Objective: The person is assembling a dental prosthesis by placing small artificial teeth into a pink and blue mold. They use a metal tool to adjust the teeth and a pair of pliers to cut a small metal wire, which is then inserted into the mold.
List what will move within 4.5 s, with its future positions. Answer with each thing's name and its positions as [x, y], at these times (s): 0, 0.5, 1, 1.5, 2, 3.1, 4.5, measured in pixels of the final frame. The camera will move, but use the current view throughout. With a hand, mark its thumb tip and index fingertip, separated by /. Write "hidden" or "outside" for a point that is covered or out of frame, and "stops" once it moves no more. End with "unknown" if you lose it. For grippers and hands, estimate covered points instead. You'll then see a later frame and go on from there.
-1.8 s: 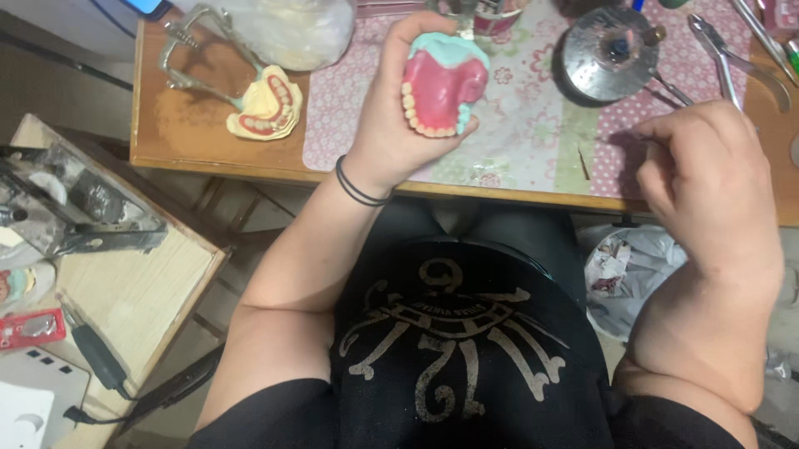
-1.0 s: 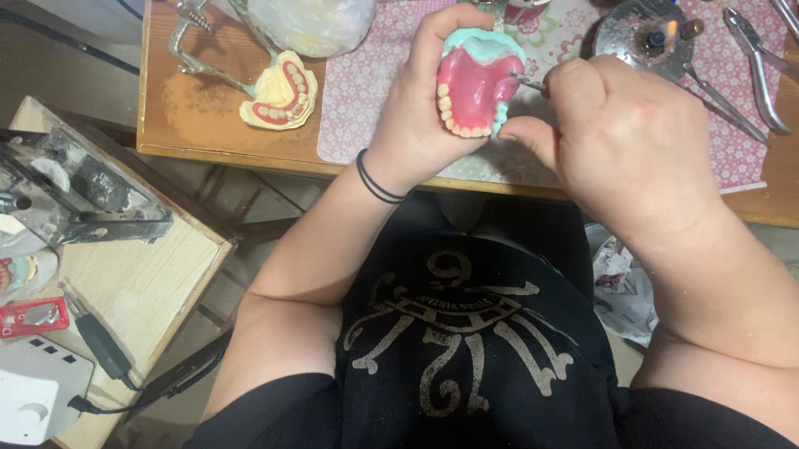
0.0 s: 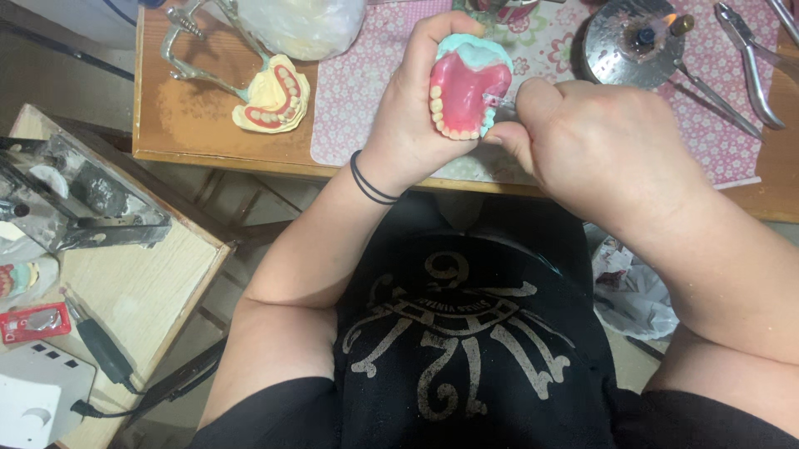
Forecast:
pink and blue denture model on metal mount: [469, 86] [481, 94] [483, 95] [497, 141] [499, 126] [458, 97] [447, 150]
flat metal carving knife: [504, 105] [511, 114] [656, 214] [761, 288] outside [709, 75] hidden
left hand: [512, 127]/[470, 33] [519, 130]/[487, 40] [498, 133]/[490, 45] [469, 175]/[487, 95] [460, 154]/[478, 72] [468, 127]/[441, 32] [346, 207]/[342, 189]
right hand: [495, 134]/[549, 115] [506, 134]/[544, 139] [684, 161]/[689, 201] outside outside [766, 80]/[757, 66] [614, 341]/[628, 345]

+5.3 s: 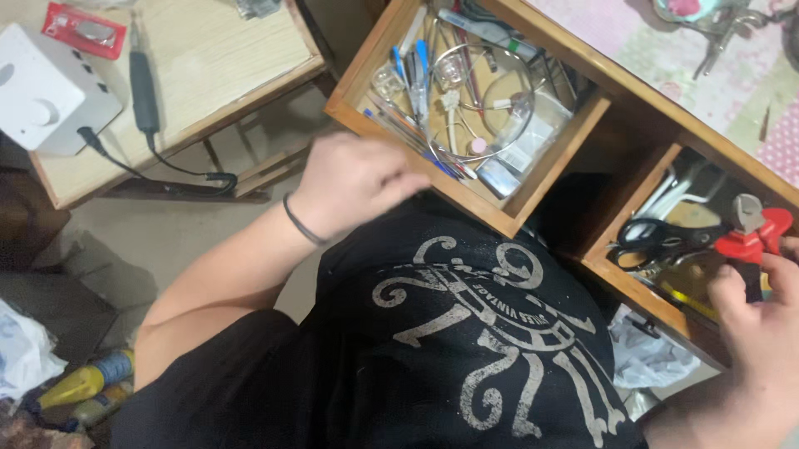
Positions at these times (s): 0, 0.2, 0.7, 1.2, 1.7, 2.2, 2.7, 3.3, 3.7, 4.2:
red and black wire cutters: [753, 243] [748, 235] [748, 239] [678, 44] [692, 42] [639, 73] [562, 125] [560, 125] [558, 125] [561, 148]
coil of steel wire: [481, 102] [488, 101] [502, 79] [540, 97] [552, 109] [450, 74] [490, 110] [491, 112] [489, 113] [528, 59]
left hand: [429, 173]/[399, 181] [457, 134]/[446, 135] [485, 82]/[481, 87] [519, 17]/[536, 53] [520, 61]/[521, 53] [452, 65]/[470, 36] [510, 97]/[515, 72] [520, 116]/[535, 85] [520, 118]/[537, 88] [536, 129]/[535, 132]
right hand: [726, 270]/[746, 254] [725, 265]/[724, 245] [723, 260]/[725, 248] [616, 99]/[638, 73] [628, 87]/[633, 86] [591, 119]/[597, 108] [578, 171]/[544, 134] [582, 170]/[551, 158] [582, 168]/[550, 154] [575, 165]/[572, 89]

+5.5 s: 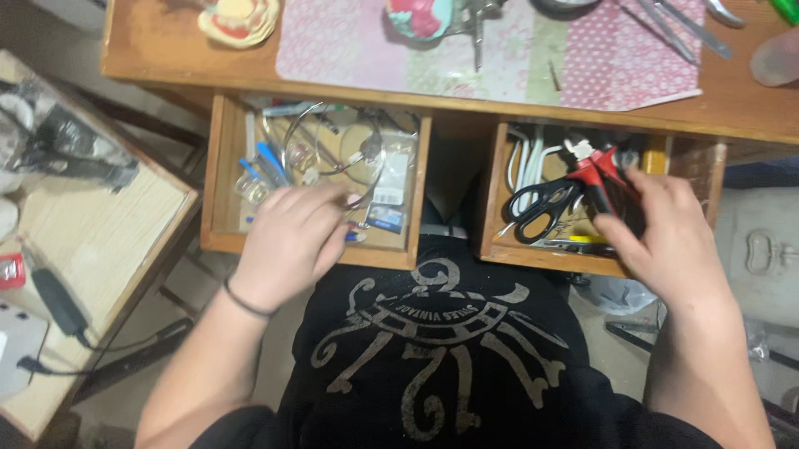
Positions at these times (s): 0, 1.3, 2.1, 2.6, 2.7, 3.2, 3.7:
pink and blue denture model on metal mount: [419, 15] [419, 15] [422, 29] [424, 36] stops
left hand: [348, 225]/[341, 222] outside/[320, 5] [424, 38]/[413, 4] [429, 46]/[419, 19] [426, 42]/[418, 22] [424, 49]/[418, 30] [422, 52]/[415, 28]
right hand: [595, 233]/[625, 171] [431, 64]/[448, 34] [415, 25]/[427, 11] [431, 25]/[432, 23] [429, 26]/[430, 23] [432, 34]/[427, 29] [431, 32]/[427, 28]

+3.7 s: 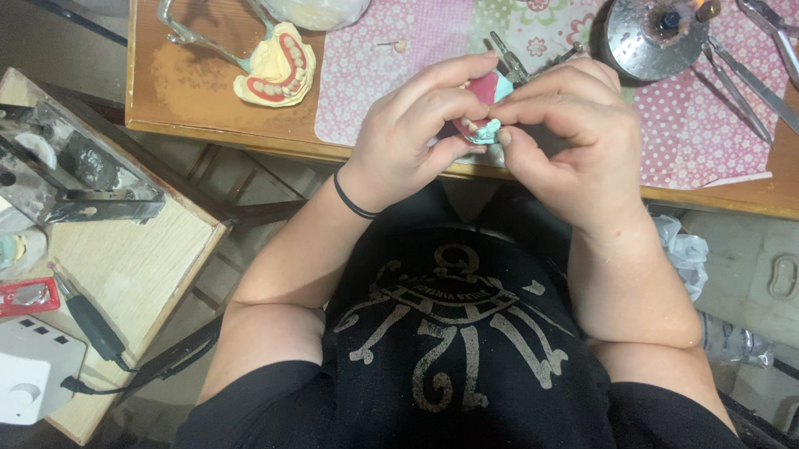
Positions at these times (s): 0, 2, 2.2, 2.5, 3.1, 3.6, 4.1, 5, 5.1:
pink and blue denture model on metal mount: [482, 106] [483, 88] [470, 86] stops
short piece of wire: [386, 45] [386, 45] [386, 45] hidden hidden hidden [409, 125] [506, 148] [497, 150]
steel pliers: [777, 25] [777, 25] [777, 25] [777, 25] [777, 25] [763, 21] [716, 41] [572, 102] [566, 110]
left hand: [481, 130]/[479, 114] [460, 120]/[458, 67] [362, 71]/[366, 47] [379, 70]/[386, 37] [380, 44]/[383, 45] [383, 86]/[388, 94] [394, 113]/[403, 111] [424, 136]/[449, 123] [461, 158]/[476, 133]

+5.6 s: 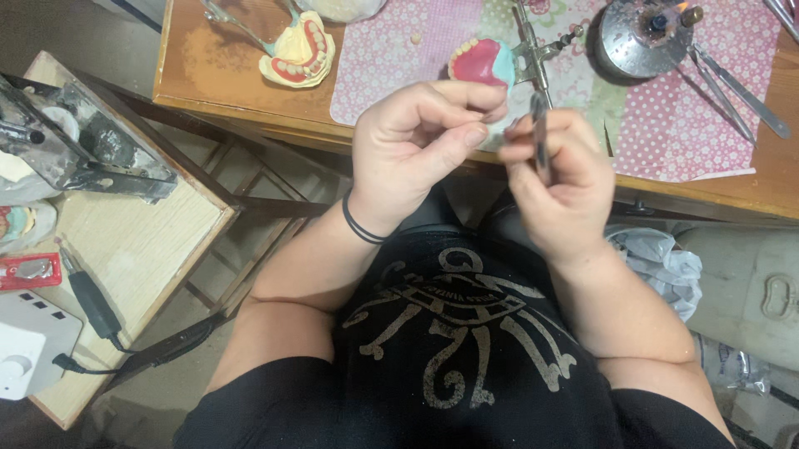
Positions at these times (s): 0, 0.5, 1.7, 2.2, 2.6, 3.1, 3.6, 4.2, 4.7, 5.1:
short piece of wire: [481, 115] [487, 128] [497, 170] [507, 163] [505, 162] [505, 175] [502, 163] [495, 165] [470, 141] [468, 137]
steel pliers: [541, 137] [513, 152] [521, 181] [523, 170] [524, 177] [522, 186] [551, 128] [545, 158] [495, 169] [509, 177]
left hand: [483, 133]/[472, 130] [483, 140]/[473, 138] [495, 167]/[497, 165] [505, 168]/[501, 162] [502, 167]/[501, 162] [500, 175]/[500, 168] [490, 173]/[501, 162] [490, 177]/[486, 169] [462, 151]/[460, 150] [459, 147]/[458, 142]
right hand: [508, 153]/[503, 150] [516, 176]/[486, 155] [506, 185]/[500, 215] [509, 154]/[510, 169] [518, 173]/[498, 197] [507, 179]/[494, 200] [500, 171]/[507, 170] [494, 176]/[504, 165] [490, 224]/[459, 185] [495, 200]/[473, 187]

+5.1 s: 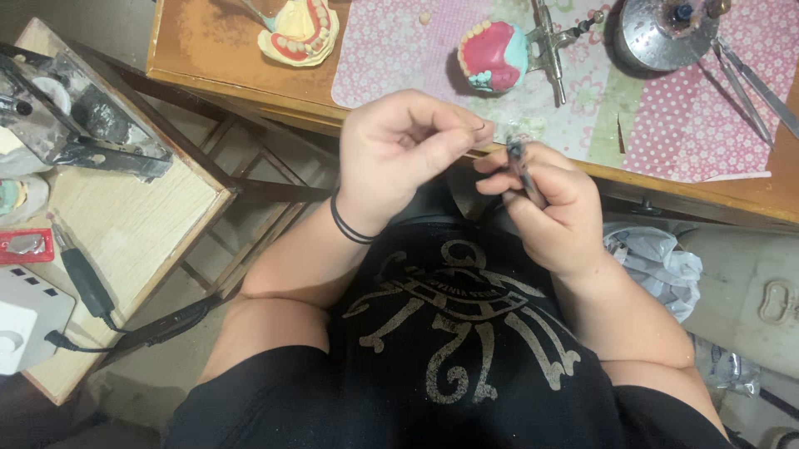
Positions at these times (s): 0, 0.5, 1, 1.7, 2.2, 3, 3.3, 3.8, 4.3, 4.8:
short piece of wire: [481, 126] [494, 128] [488, 133] [483, 130] [478, 145] [472, 166] [472, 154] [464, 157] [511, 150] [535, 138]
steel pliers: [523, 171] [527, 152] [509, 163] [506, 166] [510, 164] [500, 188] [501, 177] [502, 176] [582, 152] [690, 108]
left hand: [470, 137]/[470, 131] [483, 142]/[479, 138] [483, 150]/[484, 144] [472, 138]/[475, 147] [478, 151]/[475, 128] [474, 173]/[478, 168] [470, 167]/[470, 163] [462, 165]/[466, 166] [502, 159]/[501, 158] [529, 139]/[532, 132]
right hand: [503, 194]/[482, 179] [504, 188]/[488, 162] [496, 218]/[473, 188] [509, 204]/[477, 190] [519, 191]/[486, 190] [505, 218]/[490, 241] [512, 207]/[494, 224] [532, 201]/[513, 218] [596, 172]/[577, 164] [650, 118]/[675, 134]

